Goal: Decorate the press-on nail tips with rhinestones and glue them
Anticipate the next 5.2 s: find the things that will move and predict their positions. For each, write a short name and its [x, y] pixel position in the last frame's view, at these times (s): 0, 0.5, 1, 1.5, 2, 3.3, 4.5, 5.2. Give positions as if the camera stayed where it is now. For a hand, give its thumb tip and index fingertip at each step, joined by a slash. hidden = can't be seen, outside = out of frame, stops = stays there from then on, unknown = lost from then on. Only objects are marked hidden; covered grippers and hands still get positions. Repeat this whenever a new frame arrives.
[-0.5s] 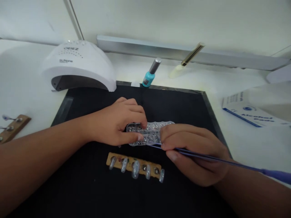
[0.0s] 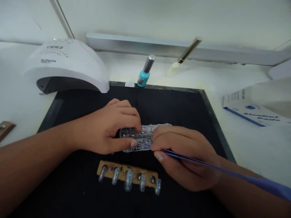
blue tweezers: [205, 164] [201, 167] [198, 165] [199, 165] [199, 171] outside outside outside
left hand: [137, 141]/[139, 136] [129, 132]/[139, 137] [130, 134]/[138, 136] [128, 134]/[138, 136] [127, 134]/[138, 136] stops
right hand: [157, 148]/[154, 156] [155, 150]/[153, 159] [155, 149]/[154, 159] [153, 149]/[153, 158] [159, 154]/[154, 160] outside outside outside

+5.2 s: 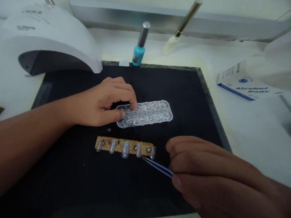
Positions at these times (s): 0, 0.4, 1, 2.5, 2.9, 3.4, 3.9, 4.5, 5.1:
blue tweezers: [187, 183] [186, 182] [185, 184] [188, 181] [188, 181] [187, 181] [187, 180] [188, 180] [220, 183]
right hand: [176, 178]/[169, 188] [165, 191]/[165, 180] [179, 170]/[171, 186] [173, 199]/[173, 187] [178, 172]/[173, 181] [178, 174]/[172, 183] [179, 172]/[173, 182] [176, 172]/[171, 180] [195, 174]/[187, 180]

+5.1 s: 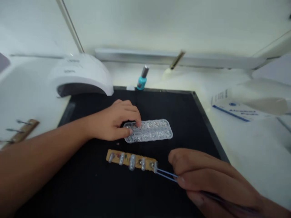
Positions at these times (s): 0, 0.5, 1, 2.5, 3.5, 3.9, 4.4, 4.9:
blue tweezers: [202, 191] hidden [207, 138] [181, 140] [182, 143] [182, 144] [212, 186] [201, 204]
left hand: [132, 127]/[139, 128] [142, 137]/[141, 127] [140, 129]/[139, 127] [140, 127]/[140, 129] [140, 128]/[140, 129] [140, 128]/[140, 129] stops

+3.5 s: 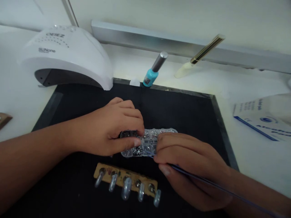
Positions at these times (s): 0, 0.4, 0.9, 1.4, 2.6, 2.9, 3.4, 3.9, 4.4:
blue tweezers: [202, 180] [203, 183] hidden hidden outside outside outside outside outside
right hand: [164, 160]/[157, 168] [164, 162]/[157, 168] outside outside outside outside outside outside outside

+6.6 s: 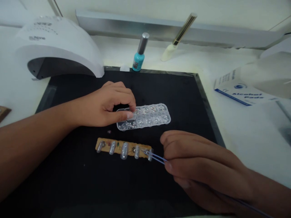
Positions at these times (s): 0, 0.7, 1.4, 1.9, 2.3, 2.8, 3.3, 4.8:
blue tweezers: [196, 182] [197, 178] [198, 179] [197, 180] [197, 180] [233, 154] hidden [180, 125]
right hand: [171, 165]/[167, 171] [173, 166]/[168, 170] [172, 168]/[167, 170] [171, 167]/[166, 170] [174, 167]/[169, 173] [194, 149]/[183, 147] [229, 127]/[219, 123] [153, 123]/[148, 124]

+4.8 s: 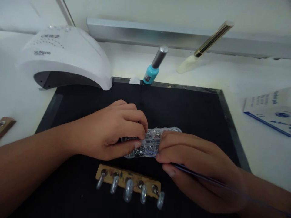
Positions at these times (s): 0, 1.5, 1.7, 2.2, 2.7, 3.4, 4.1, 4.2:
blue tweezers: [202, 177] hidden hidden outside outside outside outside outside
left hand: [140, 141]/[142, 144] [136, 148]/[137, 145] [137, 147]/[137, 145] [138, 147]/[139, 148] stops

